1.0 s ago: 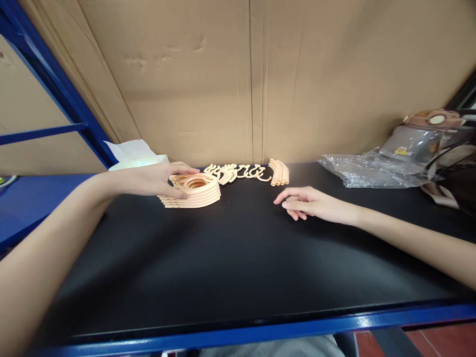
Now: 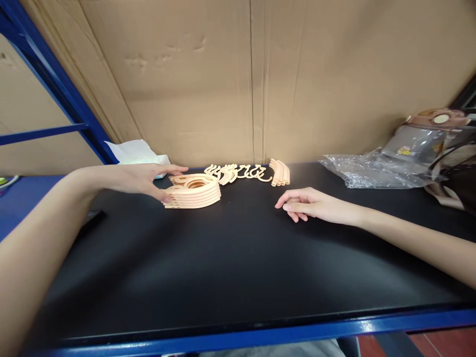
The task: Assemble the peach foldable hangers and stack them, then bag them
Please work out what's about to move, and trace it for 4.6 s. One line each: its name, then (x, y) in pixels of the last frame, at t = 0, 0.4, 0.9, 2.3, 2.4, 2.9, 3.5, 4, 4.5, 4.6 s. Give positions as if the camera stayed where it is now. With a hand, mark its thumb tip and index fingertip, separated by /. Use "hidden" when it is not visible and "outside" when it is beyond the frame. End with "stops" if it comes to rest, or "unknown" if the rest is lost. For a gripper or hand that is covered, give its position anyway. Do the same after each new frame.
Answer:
left hand: (176, 198)/(185, 170) (184, 194)/(192, 160) (263, 235)/(271, 212) (255, 216)/(236, 226) (255, 215)/(236, 226) (254, 217)/(237, 228) stops
right hand: (283, 206)/(278, 212) (283, 207)/(279, 213) (282, 208)/(277, 213) (274, 161)/(285, 164) (274, 160)/(284, 165) (276, 162)/(284, 168) (276, 154)/(287, 159) (273, 163)/(287, 163) (279, 165)/(286, 160) (280, 162)/(288, 158)

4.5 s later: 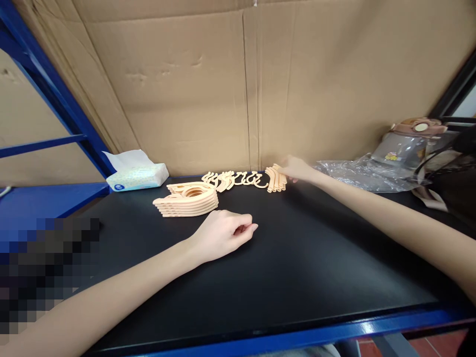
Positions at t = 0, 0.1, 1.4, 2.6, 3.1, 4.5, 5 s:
curved peach hanger arm: (284, 176) (286, 175) (285, 184) (265, 218) (265, 217) (269, 237) (269, 237)
curved peach hanger arm: (282, 176) (283, 176) (287, 181) (266, 214) (265, 212) (266, 230) (266, 230)
left hand: (253, 225)/(238, 237) (253, 226)/(238, 237) (249, 214)/(244, 218) (249, 223)/(252, 218) (251, 220)/(249, 216) (255, 199)/(246, 201) (259, 241)/(255, 231)
right hand: (275, 171)/(282, 166) (276, 168)/(284, 165) (282, 181)/(276, 176) (277, 222)/(272, 220) (273, 221)/(281, 217) (271, 202)/(272, 203) (258, 184)/(262, 189)

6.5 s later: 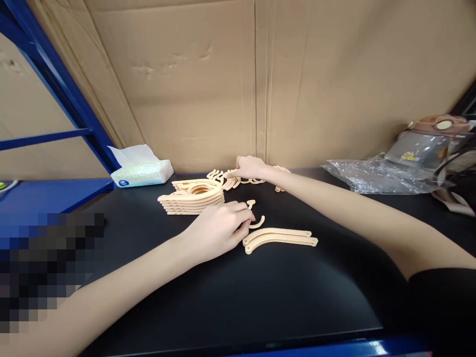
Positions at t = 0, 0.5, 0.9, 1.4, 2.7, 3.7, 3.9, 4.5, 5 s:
pair of wavy peach hanger links: (234, 180) (234, 180) (234, 179) (238, 181) (296, 214) (298, 215) (299, 216) (299, 216) (294, 209)
left hand: (248, 221)/(253, 225) (252, 222)/(252, 225) (252, 221)/(253, 223) (252, 222)/(253, 224) (253, 217)/(252, 221) (266, 231)/(271, 220) (266, 232)/(271, 220) (255, 217)/(263, 211) (254, 221)/(256, 225)
right hand: (229, 177)/(238, 171) (230, 176)/(235, 173) (231, 172)/(234, 171) (233, 172)/(236, 169) (291, 214)/(275, 195) (294, 214)/(287, 211) (295, 221)/(287, 214) (300, 221)/(290, 211) (304, 211)/(299, 209)

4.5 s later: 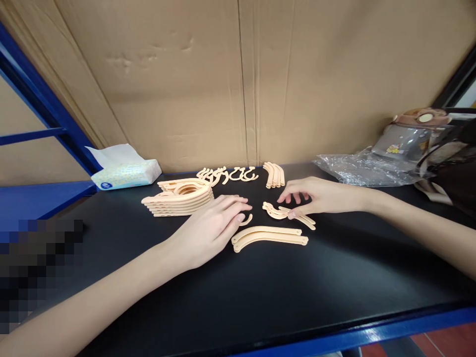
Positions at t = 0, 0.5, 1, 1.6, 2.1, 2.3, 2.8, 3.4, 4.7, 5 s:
curved peach hanger arm: (269, 237) (269, 237) (269, 237) (269, 237) (269, 237) (269, 237) (266, 225) stops
curved peach hanger arm: (266, 229) (266, 229) (266, 229) (266, 229) (266, 229) (266, 229) (265, 218) stops
pair of wavy peach hanger links: (287, 213) (282, 206) stops
left hand: (243, 216)/(252, 210) (242, 221)/(245, 224) (243, 219)/(245, 221) (258, 225)/(272, 215) (256, 227)/(266, 210) (254, 235)/(253, 222) (251, 226)/(249, 226) (241, 214)/(236, 221) (229, 222)/(217, 231) (230, 221)/(217, 231)
right hand: (288, 218)/(279, 208) (292, 208)/(288, 206) (287, 206)/(282, 206) (286, 202)/(282, 203) (286, 204)/(282, 201) (288, 209)/(286, 207) (286, 228)/(287, 225) (289, 202)/(298, 207) (300, 192)/(313, 194) (300, 192)/(312, 194)

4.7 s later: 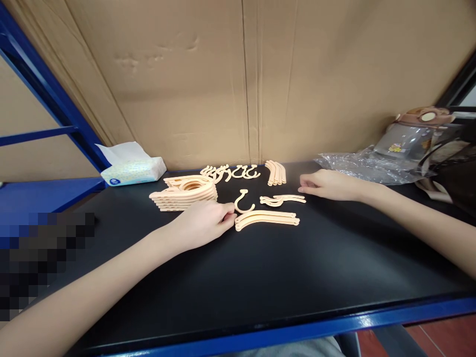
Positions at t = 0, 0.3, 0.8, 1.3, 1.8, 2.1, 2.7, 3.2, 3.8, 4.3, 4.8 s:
curved peach hanger arm: (267, 219) (267, 219) (267, 219) (267, 219) (267, 219) (267, 219) (267, 219) (267, 219) (267, 219) (270, 232) (254, 220)
peach hanger hook: (242, 202) (242, 202) (242, 202) (244, 202) (242, 199) (250, 192) (264, 214) (272, 204) (279, 190) stops
left hand: (232, 217)/(221, 225) (232, 216)/(220, 225) (232, 216)/(220, 224) (236, 211)/(245, 211) (238, 209)/(239, 213) (237, 205)/(246, 208) (262, 236)/(258, 229) (253, 216)/(250, 210) (253, 229)/(241, 226) (249, 221)/(243, 223) (242, 194)/(248, 197)
right hand: (301, 190)/(314, 192) (300, 189)/(313, 191) (300, 190)/(313, 192) (301, 190)/(313, 192) (301, 190)/(314, 192) (291, 181)/(288, 174) (281, 206)/(274, 207) (280, 208)/(286, 225) (279, 195)/(280, 197) (279, 198)/(281, 200) (278, 198)/(282, 200)

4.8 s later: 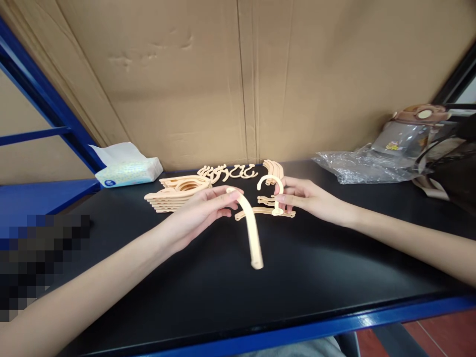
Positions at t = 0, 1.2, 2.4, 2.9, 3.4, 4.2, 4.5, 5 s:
curved peach hanger arm: (251, 220) (234, 217) (246, 216) (239, 214) (240, 215) (239, 215) (238, 215) (234, 215)
left hand: (239, 194)/(244, 197) (255, 222)/(247, 231) (262, 227)/(272, 217) (253, 219)/(261, 206) (255, 221)/(262, 208) (253, 221)/(267, 211) (252, 220)/(266, 210) (249, 218)/(262, 208)
right hand: (275, 198)/(279, 200) (273, 203)/(277, 203) (272, 201)/(271, 178) (274, 195)/(270, 174) (273, 198)/(267, 178) (272, 201)/(265, 177) (272, 199)/(266, 175) (273, 196)/(269, 177)

